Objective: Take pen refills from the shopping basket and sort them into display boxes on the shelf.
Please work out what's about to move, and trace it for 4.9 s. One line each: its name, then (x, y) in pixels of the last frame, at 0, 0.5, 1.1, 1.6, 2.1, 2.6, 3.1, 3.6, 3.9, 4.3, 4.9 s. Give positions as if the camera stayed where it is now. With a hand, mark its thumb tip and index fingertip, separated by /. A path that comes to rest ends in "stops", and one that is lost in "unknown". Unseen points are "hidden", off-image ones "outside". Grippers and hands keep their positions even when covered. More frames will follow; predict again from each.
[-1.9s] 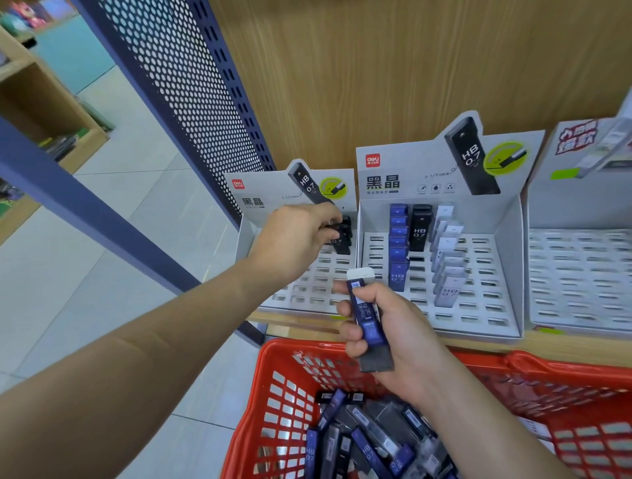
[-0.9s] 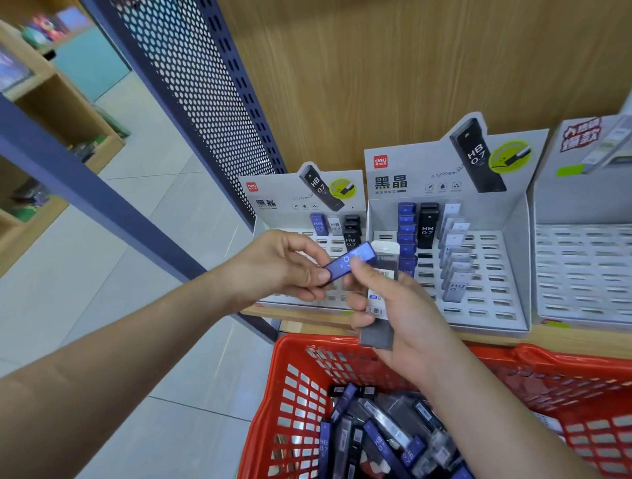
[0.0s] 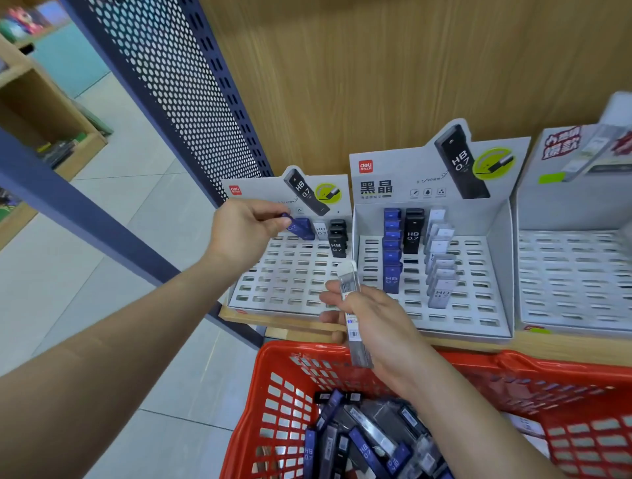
clear refill case with white cap: (354, 314) (355, 316) (385, 308) hidden outside outside outside outside outside outside outside
left hand: (288, 220)/(288, 209) (289, 228)/(299, 220) (366, 248)/(373, 247) unknown
right hand: (336, 297)/(324, 287) (340, 304)/(322, 288) (346, 301)/(338, 290) outside outside outside outside outside outside outside outside

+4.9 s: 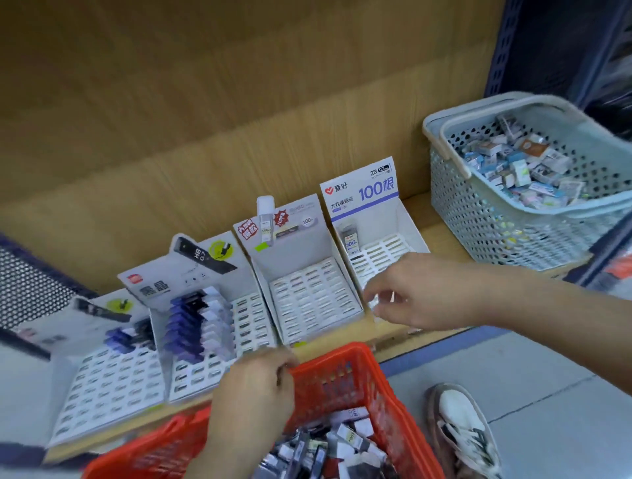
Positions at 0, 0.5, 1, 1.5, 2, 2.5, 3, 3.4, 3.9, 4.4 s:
blue HB refill case: hidden hidden hidden outside outside outside (102, 454) (120, 397) (169, 374) (170, 373)
translucent white HB refill case: hidden hidden hidden hidden outside (228, 467) (173, 433) (221, 431) (241, 410) (225, 404)
black HB refill case: hidden hidden hidden (295, 470) outside (241, 418) (187, 422) (230, 401) (253, 387) (240, 384)
translucent white HB refill case: hidden hidden hidden hidden outside outside outside outside (247, 472) (236, 478)
left hand: (284, 367)/(301, 359) outside outside/(231, 478) outside outside outside (97, 464)/(93, 397) (97, 393)/(95, 384) (151, 365)/(160, 352) (160, 360)/(167, 352)
right hand: (367, 302)/(356, 297) (316, 449)/(327, 445) outside/(265, 453) outside/(292, 469) (218, 459)/outside (210, 429)/(206, 438) (149, 451)/(158, 454) (196, 412)/(193, 412) (233, 379)/(218, 382) (223, 373)/(201, 389)

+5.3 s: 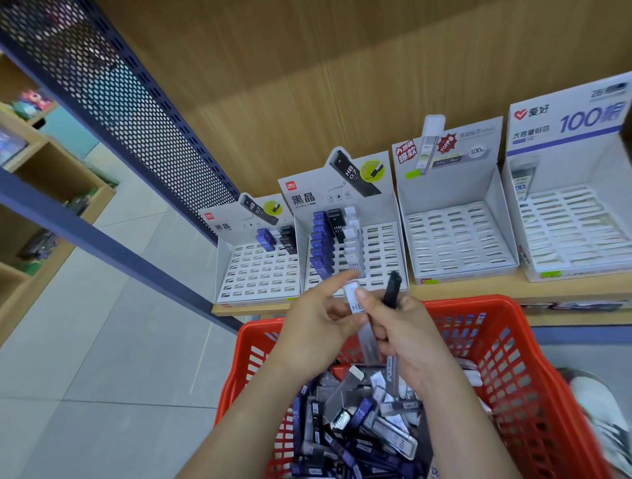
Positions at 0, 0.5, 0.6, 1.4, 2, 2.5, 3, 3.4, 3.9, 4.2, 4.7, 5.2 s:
translucent white HB refill case: (361, 322) (356, 273) stops
black HB refill case: (391, 294) (423, 294) (422, 293) (390, 288) (408, 260) (386, 232) (333, 272) (267, 249) (286, 251) stops
translucent white HB refill case: (392, 370) (410, 356) (410, 359) (408, 362) (413, 329) (418, 299) (394, 318) (351, 329) (325, 318) (323, 322) (310, 288) (301, 286)
left hand: (366, 315)/(364, 272) (347, 264)/(352, 252) (350, 266)/(353, 254) (340, 249)/(346, 245) (354, 209)/(354, 207) (371, 204)/(382, 197) (315, 261)/(316, 249) (258, 245)/(259, 238) (268, 249)/(284, 242) (279, 247)/(285, 243) (280, 278)/(295, 297) (271, 291)/(274, 272)
right hand: (357, 288)/(357, 300) (424, 279)/(402, 276) (422, 278)/(399, 278) (388, 284)/(384, 280) (396, 262)/(403, 257) (384, 229)/(381, 224) (332, 257)/(333, 263) (333, 316)/(322, 288) (310, 300)/(298, 282) (309, 303)/(298, 289) (311, 283)/(322, 270) (318, 297)/(326, 278)

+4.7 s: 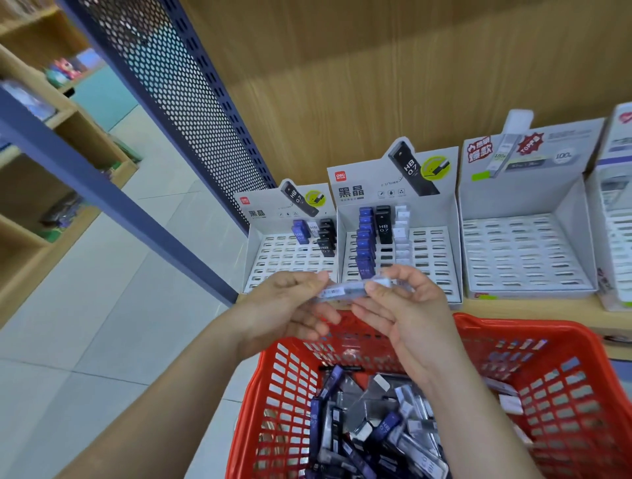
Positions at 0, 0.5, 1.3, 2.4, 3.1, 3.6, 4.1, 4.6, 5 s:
translucent white HB refill case: (354, 289) (345, 288) (358, 297) (418, 220) stops
blue HB refill case: hidden hidden hidden hidden hidden hidden hidden (394, 387) (432, 395)
left hand: (330, 277)/(342, 299) (320, 290)/(325, 269) (364, 280)/(366, 254) (413, 202)/(421, 202) (360, 293)/(372, 291) (389, 478)/(380, 405) (389, 454)/(384, 427) (404, 410)/(402, 418) (410, 392)/(425, 407)
right hand: (363, 286)/(376, 273) (370, 303)/(381, 282) (423, 278)/(417, 279) (462, 300)/(454, 265) (459, 347)/(455, 341) (455, 440)/(498, 395) (456, 430)/(456, 398) (422, 390)/(426, 398) (410, 380)/(418, 390)

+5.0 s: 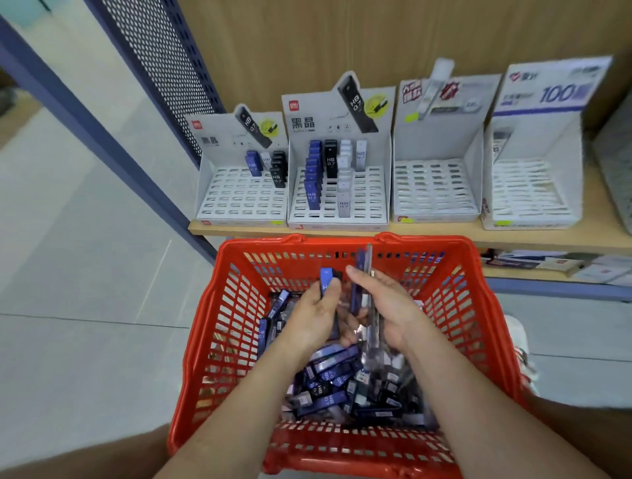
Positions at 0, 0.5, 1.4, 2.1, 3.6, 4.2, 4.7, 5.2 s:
blue HB refill case: (327, 286) (300, 257) (306, 231) (315, 209) (312, 199) stops
black HB refill case: hidden (314, 244) (322, 239) (347, 231) (369, 243) (349, 221) (293, 194) (312, 133)
blue HB refill case: (357, 281) (333, 258) (336, 230) (359, 222) (380, 234) (368, 221) (329, 219) (369, 203)
clear refill case with green label: (368, 281) (343, 252) (346, 226) (369, 220) (391, 233) (379, 219) (343, 209) (383, 192)
long clear refill cases: (373, 334) (353, 311) (335, 287) (357, 275) (372, 280) (362, 272) (334, 269) (363, 252)
left hand: (341, 277)/(352, 290) (305, 231)/(322, 242) (308, 230)/(326, 217) (315, 211)/(318, 195) (304, 188)/(310, 182) (343, 233)/(341, 220) (283, 179)/(284, 172) (298, 106)/(303, 112)
right hand: (342, 271)/(347, 280) (305, 259)/(307, 249) (311, 226)/(313, 222) (338, 210)/(338, 214) (370, 215)/(355, 225) (350, 206)/(352, 211) (312, 202)/(312, 214) (358, 185)/(347, 186)

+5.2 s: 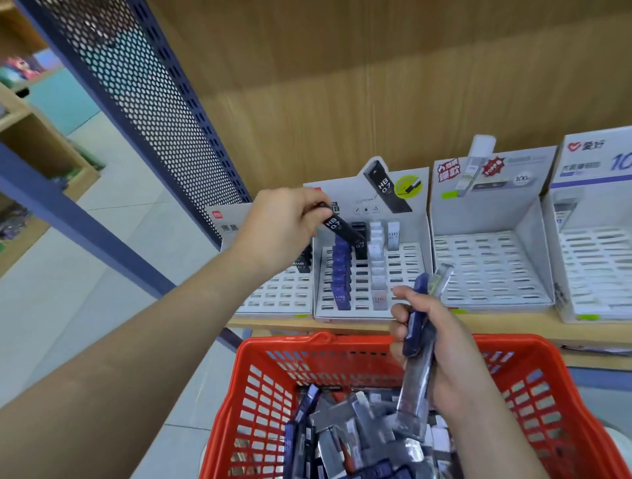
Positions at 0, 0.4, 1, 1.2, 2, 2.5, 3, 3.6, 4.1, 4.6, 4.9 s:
black HB refill case: (341, 227) (357, 247) (361, 250) stops
blue HB refill case: (416, 315) (427, 316) (422, 321) (417, 317) (375, 313) (315, 243) (291, 242) (322, 236) (326, 239) (331, 238) (335, 237)
clear refill case with green label: (433, 301) (442, 300) (437, 308) (434, 307) (416, 313) (440, 306) (411, 306) (404, 281) (404, 273) (375, 279) (388, 295)
long clear refill cases: (416, 383) (428, 380) (428, 384) (427, 387) (442, 394) (448, 386) (424, 387) (424, 359) (419, 353) (426, 357) (422, 370)
left hand: (324, 206)/(330, 210) (358, 232)/(356, 232) (357, 235)/(360, 231) (362, 229)/(364, 230) (347, 286)/(354, 272) (282, 233)/(296, 224) (264, 226)/(279, 219) (311, 229)/(318, 227) (321, 223)/(324, 221) (358, 241)/(364, 234) (354, 309)/(346, 301)
right hand: (401, 295)/(386, 290) (411, 297)/(396, 293) (409, 298)/(390, 294) (412, 292)/(390, 285) (381, 325)/(383, 319) (429, 289)/(416, 286) (412, 289)/(384, 290) (400, 281)/(380, 278) (401, 268)/(380, 265) (372, 294)/(375, 285) (398, 283)/(404, 287)

